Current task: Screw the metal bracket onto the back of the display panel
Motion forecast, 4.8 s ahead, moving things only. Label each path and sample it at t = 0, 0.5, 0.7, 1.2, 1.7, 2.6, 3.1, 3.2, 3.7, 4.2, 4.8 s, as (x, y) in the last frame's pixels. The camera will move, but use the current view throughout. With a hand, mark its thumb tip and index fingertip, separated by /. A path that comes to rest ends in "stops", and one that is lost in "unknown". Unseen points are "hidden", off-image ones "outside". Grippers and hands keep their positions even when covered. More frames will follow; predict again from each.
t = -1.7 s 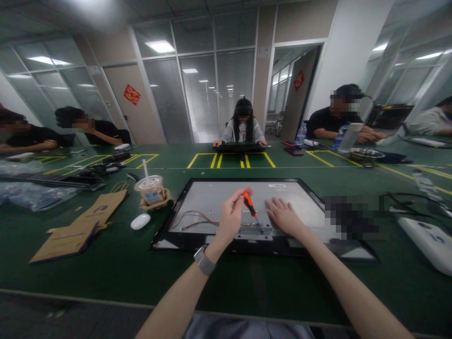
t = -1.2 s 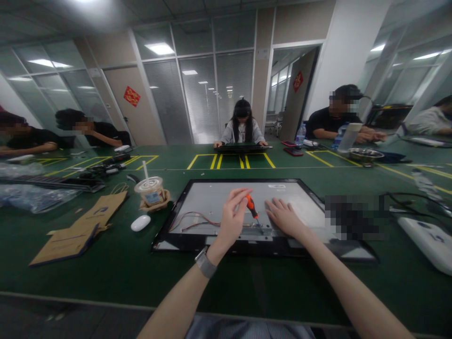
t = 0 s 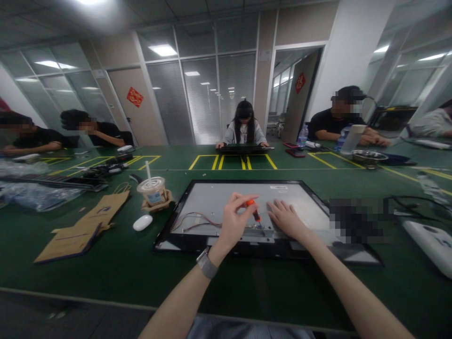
left hand: (256, 205)/(258, 197) (254, 202)/(256, 196) (250, 200)/(256, 193) (255, 202)/(254, 199) (252, 201)/(257, 196) (246, 197)/(253, 191) (253, 202)/(257, 198) (252, 201)/(256, 197) (254, 203)/(256, 197) (255, 203)/(256, 199) (251, 200)/(255, 196)

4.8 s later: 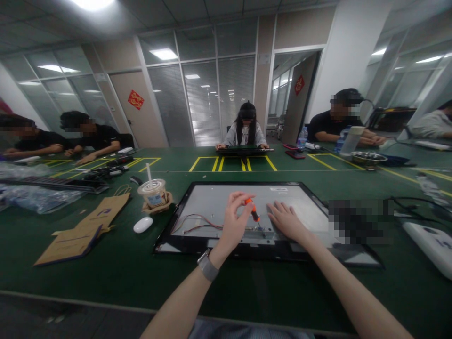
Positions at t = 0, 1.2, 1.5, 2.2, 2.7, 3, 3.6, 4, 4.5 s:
left hand: (251, 202)/(254, 197) (247, 201)/(250, 195) (245, 199)/(249, 192) (247, 199)/(250, 193) (259, 202)/(266, 197) (266, 201)/(271, 198) (256, 196)/(262, 195) (257, 198)/(259, 197) (260, 201)/(269, 195)

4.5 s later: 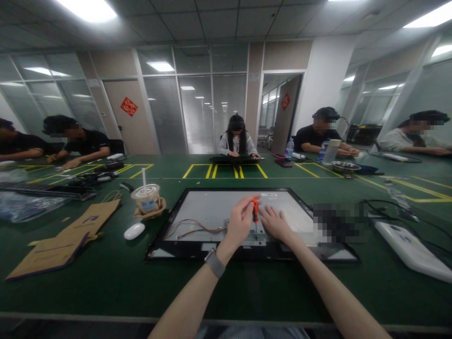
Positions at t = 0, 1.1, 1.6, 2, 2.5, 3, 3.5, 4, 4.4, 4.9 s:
left hand: (253, 203)/(260, 197) (253, 205)/(256, 199) (259, 210)/(260, 204) (254, 210)/(259, 202) (252, 207)/(256, 202) (246, 205)/(251, 198) (245, 204)/(251, 197) (245, 200)/(250, 197) stops

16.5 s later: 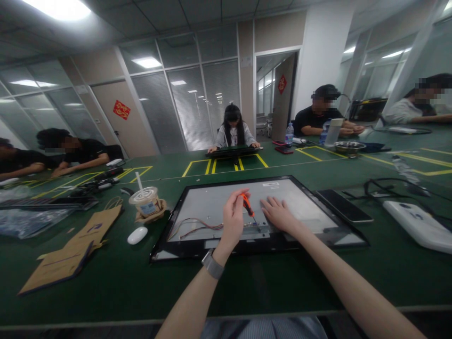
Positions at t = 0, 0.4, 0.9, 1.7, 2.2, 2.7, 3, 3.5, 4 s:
left hand: (242, 194)/(248, 191) (250, 199)/(252, 195) (251, 198)/(254, 195) (250, 197)/(252, 200) (250, 198)/(253, 196) (245, 196)/(252, 193) stops

